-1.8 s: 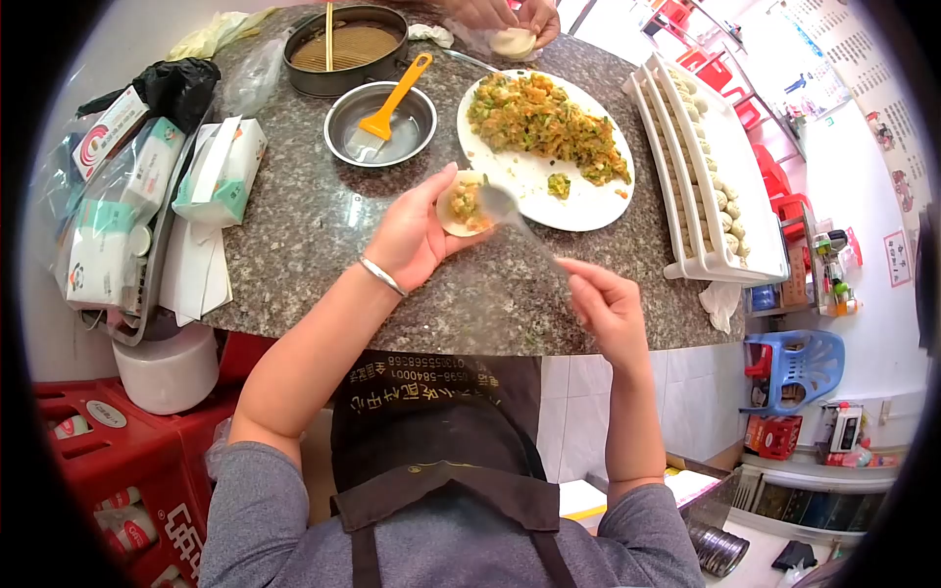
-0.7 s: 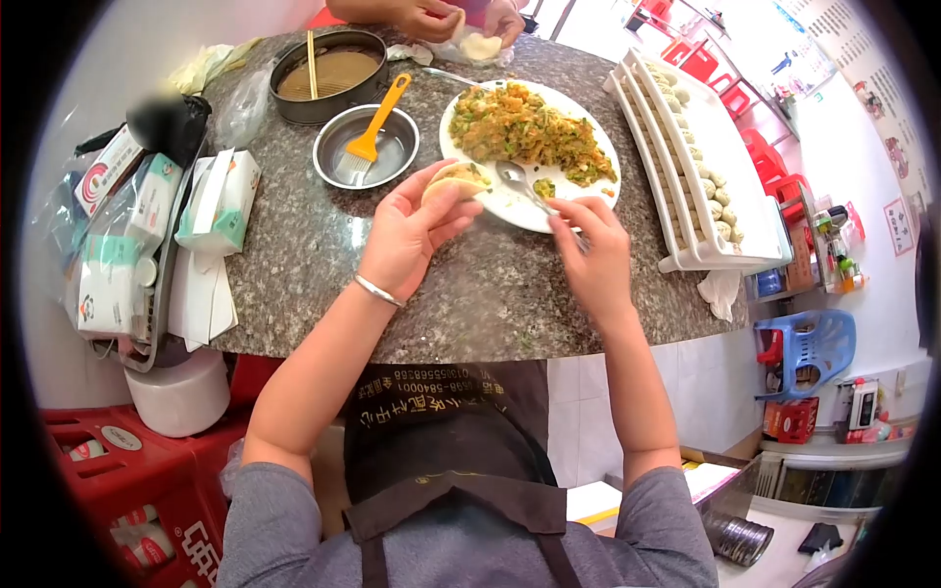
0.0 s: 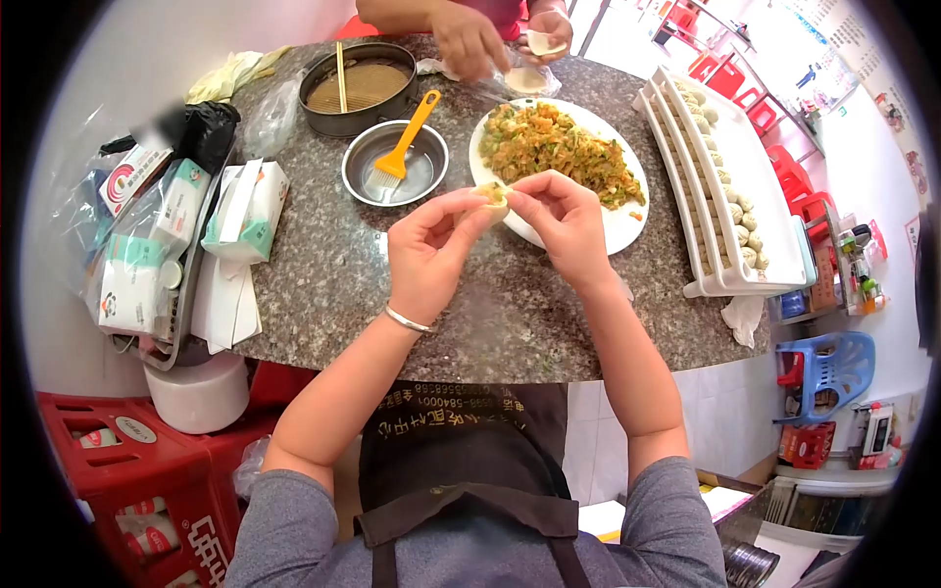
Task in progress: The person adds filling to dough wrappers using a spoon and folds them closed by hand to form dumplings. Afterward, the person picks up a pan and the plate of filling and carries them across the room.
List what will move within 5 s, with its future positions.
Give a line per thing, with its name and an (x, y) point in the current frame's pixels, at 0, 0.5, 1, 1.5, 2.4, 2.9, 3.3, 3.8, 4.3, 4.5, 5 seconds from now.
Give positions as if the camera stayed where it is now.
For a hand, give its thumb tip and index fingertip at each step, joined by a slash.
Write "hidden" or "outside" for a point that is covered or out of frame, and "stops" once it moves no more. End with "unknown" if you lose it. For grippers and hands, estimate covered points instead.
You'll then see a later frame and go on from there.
pleated dumpling: (493, 198) (500, 208) (504, 213) (500, 220) (506, 230) (511, 232) (503, 231) (505, 230) (510, 235) stops
left hand: (485, 216)/(485, 199) (490, 219)/(494, 206) (493, 223)/(495, 201) (490, 221)/(489, 207) (494, 226)/(495, 212) (495, 229)/(498, 211) (491, 223)/(485, 211) (493, 224)/(495, 214) stops
right hand: (513, 200)/(510, 194) (518, 207)/(518, 206) (524, 206)/(527, 202) (513, 218)/(516, 211) stops

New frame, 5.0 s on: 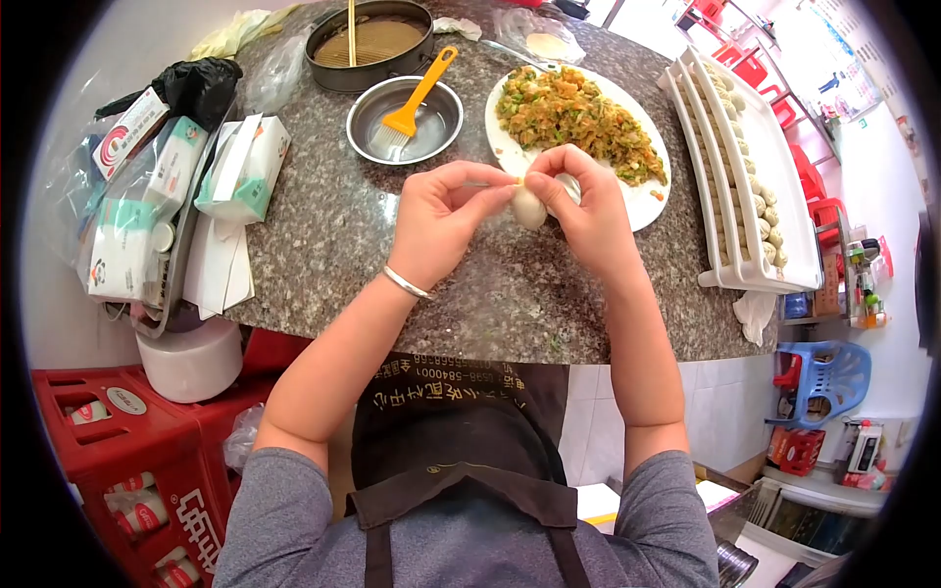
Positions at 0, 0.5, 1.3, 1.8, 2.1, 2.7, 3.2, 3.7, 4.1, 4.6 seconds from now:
pleated dumpling: (526, 204) (515, 199) (510, 202) (521, 189) (516, 187) (533, 213) (784, 137) hidden hidden hidden
left hand: (505, 192)/(509, 184) (507, 185)/(507, 180) (503, 181)/(509, 170) (491, 172)/(524, 170) (492, 169)/(517, 163) (512, 192)/(517, 170) (512, 187)/(522, 170) (500, 182)/(517, 171) (501, 187)/(520, 181) (500, 184)/(518, 180)
right hand: (534, 178)/(536, 176) (527, 181)/(528, 176) (520, 178)/(527, 175) (554, 166)/(543, 158) (570, 156)/(561, 146) (538, 246)/(539, 200) (772, 136)/(776, 127) (775, 148)/(772, 162) (600, 28)/(598, 28) (560, 49)/(561, 41)

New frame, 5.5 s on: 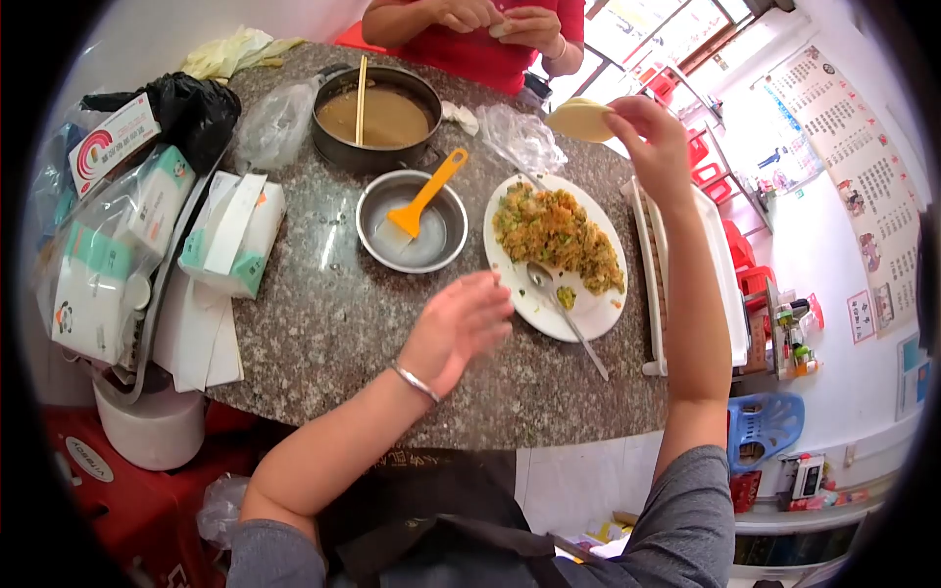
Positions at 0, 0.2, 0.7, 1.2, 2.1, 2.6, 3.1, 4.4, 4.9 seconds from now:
metal spoon: (569, 319) (569, 319) (569, 319) (580, 314) (558, 332) (557, 344) (549, 344) (546, 348) (567, 340)
dough wrapper folded into a dumpling: hidden hidden (528, 337) (492, 301) (513, 322) (511, 320) (512, 319) (517, 326) (518, 325)
stack of round dough wrappers: (582, 121) (585, 282) (512, 363) stops
left hand: (481, 282)/(496, 278) (478, 273)/(497, 273) (527, 343)/(527, 318) (494, 298)/(502, 287) (498, 290)/(525, 296) (495, 288)/(518, 290) (497, 289)/(520, 290) (502, 298)/(524, 298) (502, 298)/(524, 300)
right hand: (609, 117)/(609, 110) (610, 249)/(604, 243) (554, 338)/(557, 331) (595, 341)/(596, 321) (575, 357)/(570, 341) (574, 376)/(570, 359) (573, 380)/(566, 362) (567, 385)/(561, 367) (582, 372)/(576, 355)

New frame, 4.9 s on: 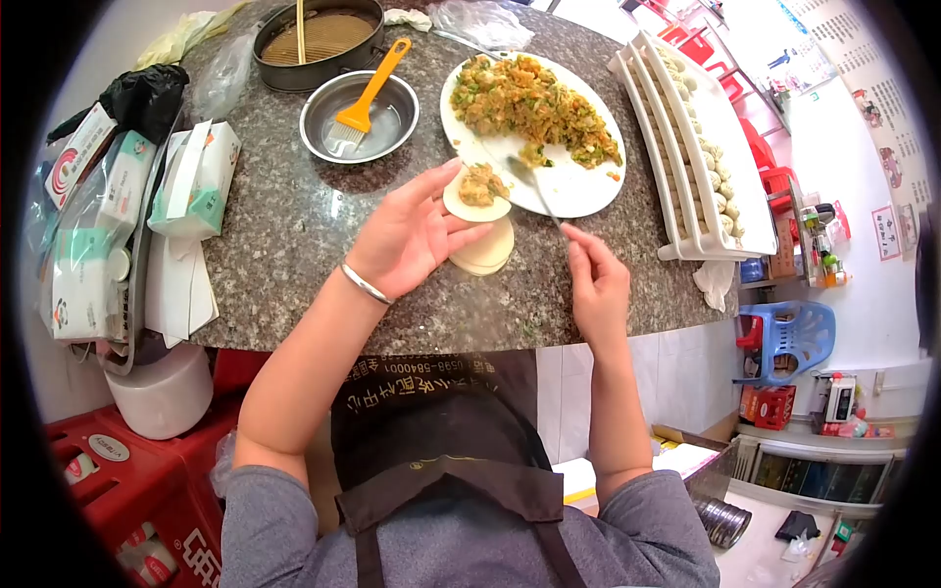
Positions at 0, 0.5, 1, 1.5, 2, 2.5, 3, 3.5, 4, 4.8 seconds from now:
metal spoon: (553, 215) (541, 220) (557, 224) (546, 211) (526, 224) (575, 187) (597, 208) stops
dough wrapper folded into a dumpling: (478, 194) (476, 192) (477, 199) (475, 199) (457, 192) (452, 157) (509, 111) (483, 113) (507, 154) (562, 294)
left hand: (446, 160)/(484, 167) (443, 159)/(482, 165) (451, 168)/(484, 170) (448, 169)/(482, 170) (434, 157)/(463, 163) (466, 179)/(458, 125) (500, 136)/(505, 97) (475, 129)/(483, 111) (500, 165)/(496, 150) (549, 305)/(550, 288)
right hand: (576, 250)/(567, 231) (568, 261)/(557, 243) (584, 265)/(577, 248) (569, 247)/(563, 229) (555, 273)/(546, 249) (597, 200)/(594, 180) (537, 121)/(526, 116) (509, 122)/(501, 115) (533, 167)/(532, 166) (583, 287)/(585, 279)

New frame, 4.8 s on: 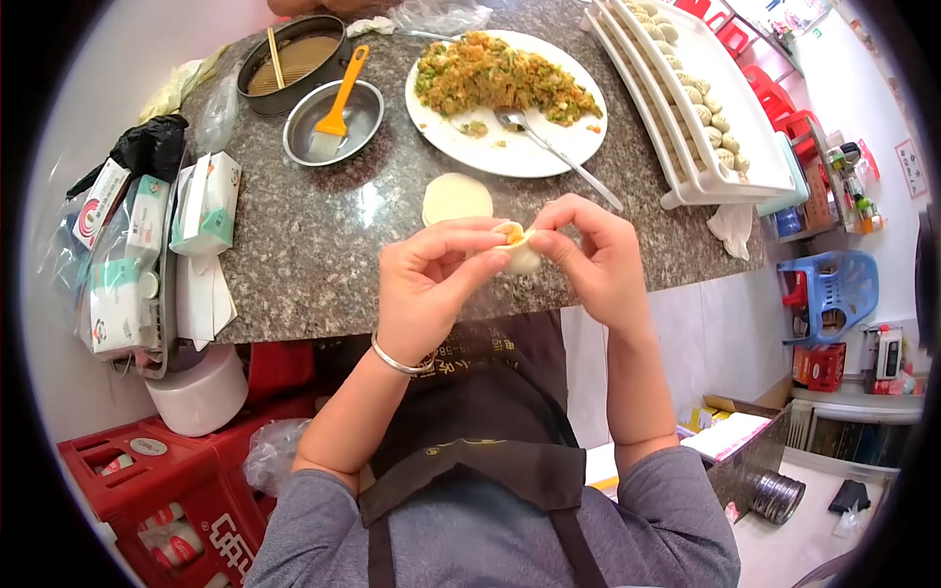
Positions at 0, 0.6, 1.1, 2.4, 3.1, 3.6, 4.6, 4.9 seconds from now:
dough wrapper folded into a dumpling: (516, 245) (518, 261) (521, 268) (510, 277) (516, 277) (520, 279) (513, 257) (524, 248)
left hand: (501, 258)/(499, 240) (498, 272)/(498, 248) (502, 274)/(508, 246) (503, 271)/(502, 251) (501, 269)/(498, 246) (501, 277)/(506, 262) (501, 257)/(503, 231) (488, 236)/(513, 210)
right hand: (539, 235)/(542, 227) (532, 254)/(537, 248) (530, 255)/(536, 251) (528, 262)/(531, 256) (528, 258)/(535, 251) (527, 259)/(532, 249) (524, 245)/(531, 241) (557, 220)/(555, 215)

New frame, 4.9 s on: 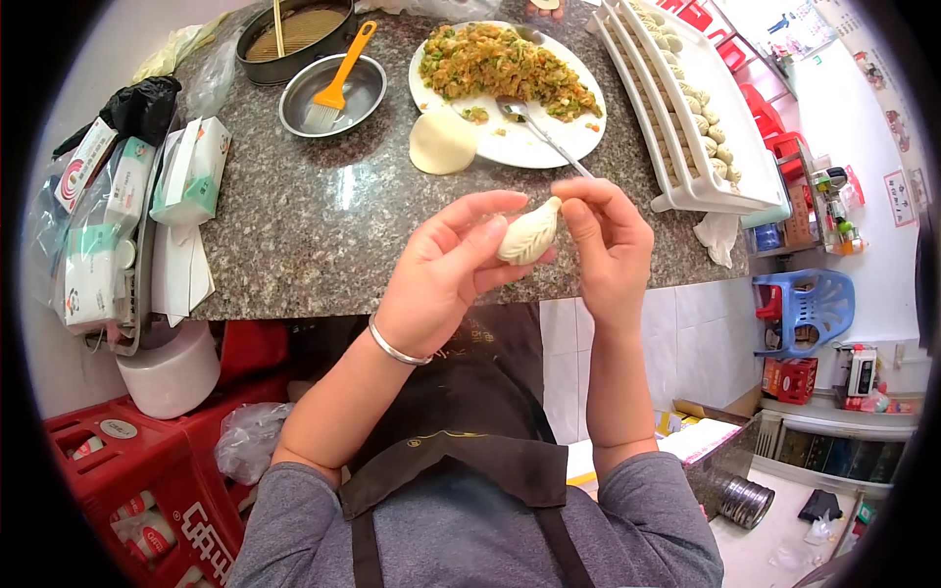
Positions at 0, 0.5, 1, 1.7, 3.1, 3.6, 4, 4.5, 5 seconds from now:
dough wrapper folded into a dumpling: (529, 234) (531, 240) (707, 64) hidden hidden hidden hidden hidden hidden
stack of round dough wrappers: (443, 141) (443, 141) (443, 141) (449, 152) (429, 238) (412, 263) stops
round dough wrapper: hidden hidden hidden hidden hidden (474, 234) (456, 190) (431, 185) (424, 181)
left hand: (497, 217)/(520, 195) (512, 209)/(500, 175) (457, 188)/(446, 169) (432, 163)/(414, 152) (444, 240)/(447, 191) (461, 259)/(464, 229) (448, 179)/(448, 165) (404, 164)/(419, 168) (395, 159)/(413, 152)
right hand: (563, 208)/(561, 203) (527, 274)/(533, 205) (705, 47)/(705, 52) (475, 148)/(480, 120) (472, 233)/(472, 223) (502, 204)/(499, 197) (461, 238)/(459, 195) (563, 175)/(561, 146) (568, 167)/(560, 149)

